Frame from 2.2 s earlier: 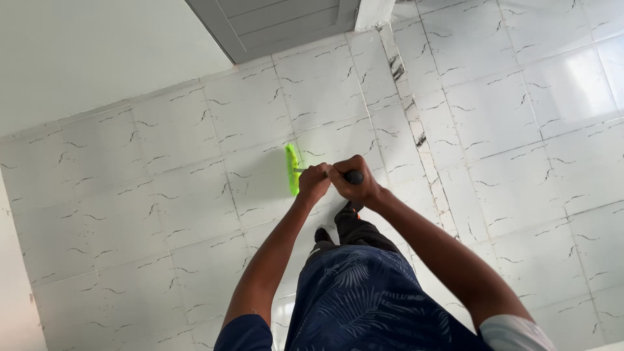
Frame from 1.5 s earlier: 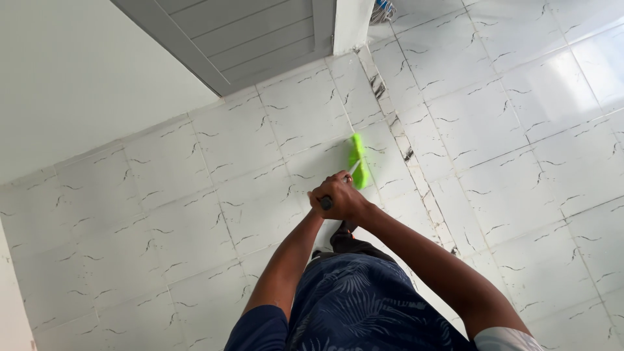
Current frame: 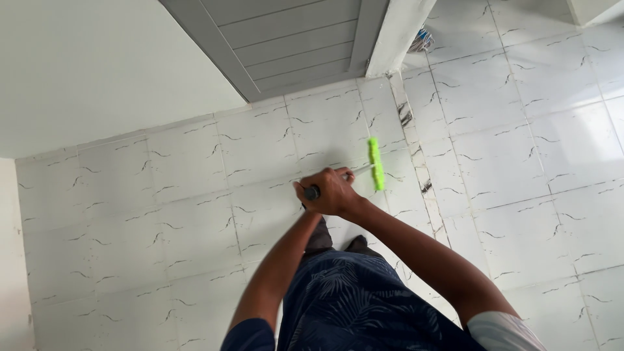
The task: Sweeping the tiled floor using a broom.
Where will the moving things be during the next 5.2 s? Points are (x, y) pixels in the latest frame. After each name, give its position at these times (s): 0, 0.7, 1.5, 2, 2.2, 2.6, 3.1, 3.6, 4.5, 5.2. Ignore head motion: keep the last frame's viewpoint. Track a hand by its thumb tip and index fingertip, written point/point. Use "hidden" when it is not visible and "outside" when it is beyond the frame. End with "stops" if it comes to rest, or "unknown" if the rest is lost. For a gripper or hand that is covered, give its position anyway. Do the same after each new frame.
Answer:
broom with lime-green head: (374, 165) (301, 136) (294, 112) (256, 128) (285, 113) (341, 76) (255, 64) (317, 55) (278, 47) (353, 56)
left hand: (349, 178)/(349, 177) (323, 158)/(320, 158) (308, 144)/(306, 142) (299, 136)/(296, 142) (321, 135)/(315, 134) (332, 107)/(332, 102) (301, 87)/(297, 91) (339, 92)/(336, 89) (318, 68)/(313, 72) (371, 56)/(366, 60)
right hand: (297, 188)/(312, 198) (292, 145)/(309, 155) (258, 118)/(274, 131) (289, 123)/(305, 135) (296, 109)/(310, 124) (279, 105)/(293, 112) (298, 50)/(308, 67) (311, 27)/(319, 44) (324, 13)/(327, 31) outside

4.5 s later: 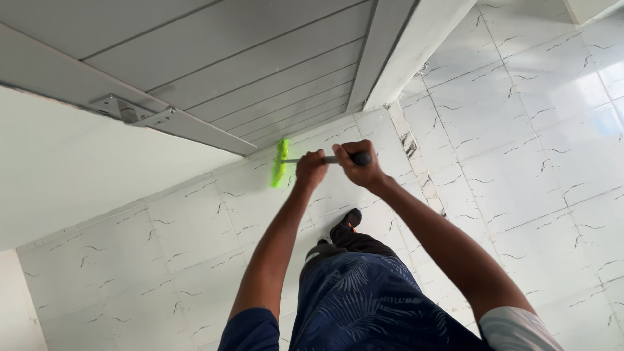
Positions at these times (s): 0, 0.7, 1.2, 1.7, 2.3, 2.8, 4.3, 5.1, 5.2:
broom with lime-green head: (283, 162) (368, 167) (291, 152) (327, 109) (430, 73) (463, 144) (324, 226) (371, 215) (394, 203)
left hand: (325, 158)/(321, 162) (382, 141)/(375, 142) (332, 143)/(329, 143) (370, 127)/(364, 128) (427, 114)/(422, 115) (437, 178)/(447, 176) (335, 271)/(341, 293) (390, 192)/(385, 177) (399, 178)/(399, 173)
right hand: (335, 147)/(341, 164) (383, 105)/(390, 129) (355, 112)/(362, 134) (380, 93)/(397, 113) (448, 65)/(452, 86) (511, 157)/(486, 175) (338, 243)/(344, 246) (364, 187)/(366, 193) (375, 171)/(381, 179)

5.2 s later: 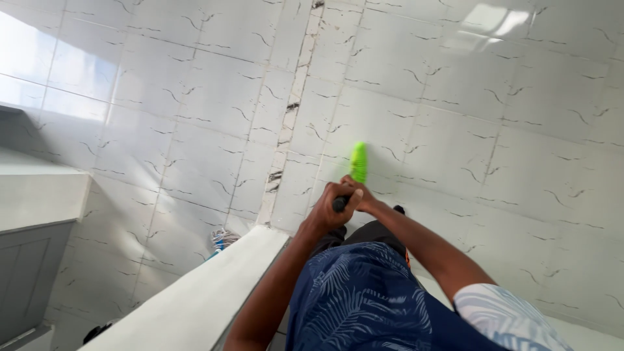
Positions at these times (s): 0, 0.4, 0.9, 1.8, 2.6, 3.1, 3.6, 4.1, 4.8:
broom with lime-green head: (359, 166) (291, 155) (346, 142) (331, 93) (396, 88) (365, 58) (432, 35) (375, 5) outside
left hand: (358, 196)/(352, 198) (336, 190)/(322, 201) (343, 171)/(337, 163) (404, 94)/(377, 108) (409, 87)/(408, 79) (450, 44)/(426, 56) (447, 20)/(442, 28) (406, 3)/outside outside
right hand: (341, 195)/(342, 184) (301, 175)/(301, 177) (336, 175)/(335, 160) (360, 116)/(358, 108) (368, 118)/(366, 113) (377, 81)/(369, 80) (394, 82)/(392, 79) (356, 53)/(355, 56) (380, 4)/(388, 13)

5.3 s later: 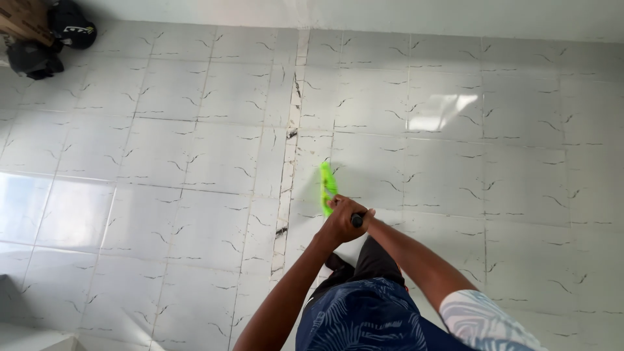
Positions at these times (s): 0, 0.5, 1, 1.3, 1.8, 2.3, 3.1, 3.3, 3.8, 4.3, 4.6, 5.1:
broom with lime-green head: (329, 189) (308, 170) (390, 151) (351, 138) (299, 111) (405, 107) (353, 89) (391, 80) (351, 91) (329, 39) (382, 38) (309, 40)
left hand: (371, 209)/(361, 212) (360, 179)/(347, 194) (374, 161)/(369, 175) (373, 154)/(366, 154) (392, 137)/(385, 139) (389, 104)/(386, 113) (418, 83)/(403, 98) (414, 69)/(410, 80) (399, 101)/(392, 108) outside/(364, 18) (365, 21)/(362, 36) (352, 18)/(346, 31)
right hand: (331, 208)/(334, 211) (326, 182)/(320, 182) (367, 184)/(368, 179) (342, 171)/(345, 172) (346, 143)/(328, 134) (381, 139)/(375, 140) (369, 112)/(361, 114) (373, 125)/(371, 121) (352, 129)/(358, 126) (343, 76)/(344, 80) (359, 86)/(359, 84) (337, 79)/(336, 73)

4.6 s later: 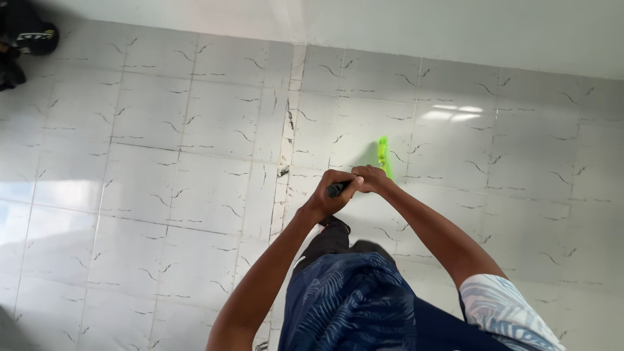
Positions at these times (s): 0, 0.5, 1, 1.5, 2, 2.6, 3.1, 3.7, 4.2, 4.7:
broom with lime-green head: (383, 159) (297, 150) (326, 128) (320, 126) (326, 90) (373, 61) (328, 53) (412, 19) (303, 7) outside
left hand: (362, 184)/(358, 194) (346, 170)/(338, 183) (346, 141)/(345, 145) (355, 137)/(348, 137) (418, 69)/(398, 79) (378, 42)/(375, 73) (415, 39)/(395, 69) (376, 12)/(383, 42) outside/(381, 12) outside
right hand: (354, 185)/(355, 180) (330, 174)/(329, 164) (337, 171)/(336, 159) (318, 153)/(324, 155) (359, 123)/(359, 119) (357, 121)/(352, 110) (344, 91)/(340, 91) (365, 75)/(372, 79) (338, 42)/(328, 40) (357, 32)/(358, 34)

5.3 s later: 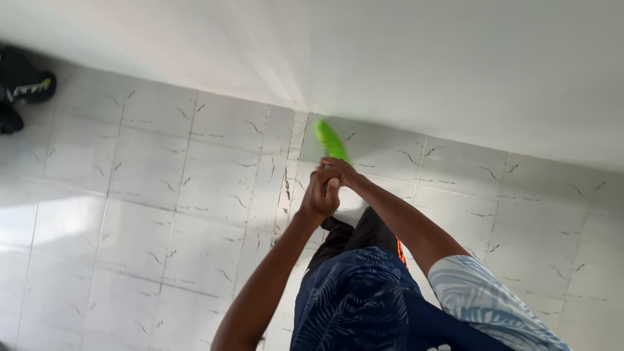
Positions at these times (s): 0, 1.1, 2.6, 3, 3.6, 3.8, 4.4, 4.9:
broom with lime-green head: (331, 144) (340, 124) (200, 117) (251, 118) (182, 107) (207, 89) (152, 105) (189, 151)
left hand: (334, 175)/(334, 186) (335, 164)/(334, 177) (240, 153)/(242, 157) (216, 156)/(232, 163) (180, 140)/(191, 149) (170, 123)/(187, 127) (189, 76)/(185, 80) (219, 150)/(216, 158)
right hand: (321, 181)/(323, 170) (322, 166)/(329, 165) (234, 150)/(246, 149) (249, 156)/(262, 153) (202, 145)/(217, 143) (221, 132)/(225, 127) (208, 127)/(217, 121) (242, 164)/(239, 165)

